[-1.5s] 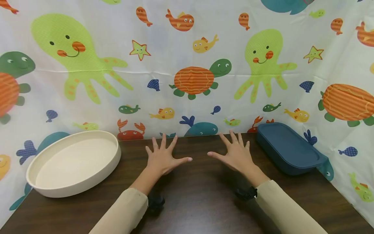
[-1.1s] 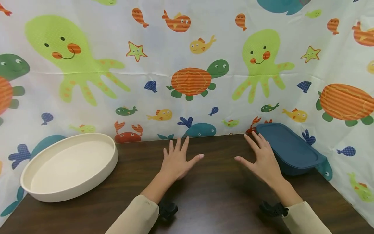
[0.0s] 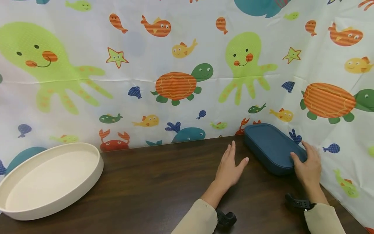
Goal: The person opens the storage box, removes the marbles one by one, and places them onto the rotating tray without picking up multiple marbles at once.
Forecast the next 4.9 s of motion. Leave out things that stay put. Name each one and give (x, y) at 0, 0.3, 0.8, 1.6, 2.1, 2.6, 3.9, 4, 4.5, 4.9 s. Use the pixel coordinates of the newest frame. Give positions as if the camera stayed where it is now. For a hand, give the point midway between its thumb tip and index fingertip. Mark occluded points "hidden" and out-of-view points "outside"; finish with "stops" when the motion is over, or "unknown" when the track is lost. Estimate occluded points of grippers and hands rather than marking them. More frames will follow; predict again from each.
blue storage box: (269, 161) (268, 161) (261, 164) (242, 165) (221, 167) (196, 171) (183, 176) stops
blue box lid: (275, 144) (273, 145) (264, 150) (244, 151) (223, 154) (198, 160) (184, 165) (185, 165) (184, 163) (185, 158)
left hand: (228, 148) (237, 149) (234, 149) (216, 151) (193, 154) (167, 161) (152, 161) (151, 161) (150, 162) (153, 163)
right hand: (283, 147) (283, 149) (275, 151) (253, 154) (231, 156) (207, 162) (176, 188) (177, 188) (178, 185) (180, 182)

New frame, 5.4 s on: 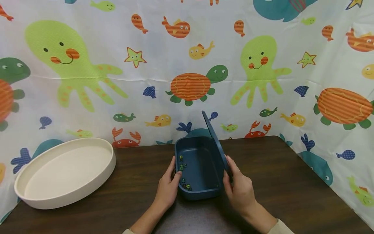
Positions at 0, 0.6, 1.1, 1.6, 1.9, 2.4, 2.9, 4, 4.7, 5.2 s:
blue box lid: (216, 143) (228, 143) (230, 150) (232, 151) (234, 153) (235, 156) (234, 160) (229, 162) (224, 164) (226, 165)
right hand: (214, 164) (224, 161) (225, 163) (232, 155) (235, 154) (238, 157) (238, 162) (233, 167) (226, 164) (207, 158)

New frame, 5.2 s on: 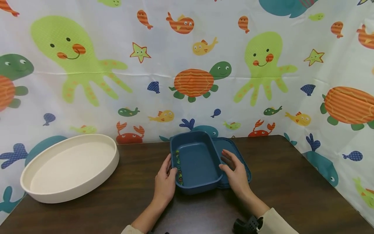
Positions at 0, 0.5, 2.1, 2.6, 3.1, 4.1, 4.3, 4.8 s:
blue storage box: (196, 162) (197, 162) (198, 163) (198, 162) (200, 159) (204, 154) stops
round cream rotating tray: (70, 167) (70, 167) hidden hidden (98, 161) (138, 159) (142, 159) (146, 159)
right hand: (208, 154) (207, 160) (210, 159) (212, 154) (213, 151) (215, 152) stops

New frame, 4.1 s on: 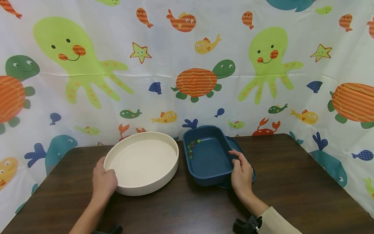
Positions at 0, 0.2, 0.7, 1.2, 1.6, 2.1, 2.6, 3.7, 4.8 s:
round cream rotating tray: (141, 162) (145, 162) (150, 162) stops
left hand: (97, 162) (102, 162) (106, 161) stops
right hand: (220, 153) (220, 154) (222, 153) (220, 153) (219, 146) (197, 155) (186, 155) (181, 159) (178, 149)

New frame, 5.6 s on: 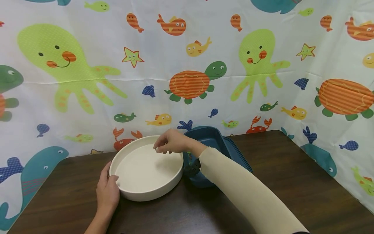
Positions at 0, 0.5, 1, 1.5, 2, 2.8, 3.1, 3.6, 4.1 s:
green glass marble: (155, 150) (148, 165) (149, 170) (142, 171) stops
orange-green glass marble: hidden hidden hidden hidden hidden (191, 157) (191, 158) (190, 153) (175, 146)
right hand: (145, 150) (139, 162) (140, 168) (146, 156) (174, 146) (180, 155) (179, 156) (177, 152) (165, 146)

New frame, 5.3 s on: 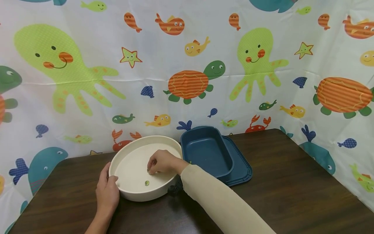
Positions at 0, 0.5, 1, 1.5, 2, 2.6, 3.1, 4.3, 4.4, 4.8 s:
pale green glass marble: hidden hidden hidden hidden (190, 161) (189, 156) (177, 149) (149, 178) stops
right hand: (140, 169) (156, 149) (175, 147) (178, 155) (178, 159) (177, 154) (166, 149) (139, 176) (140, 176) (141, 170)

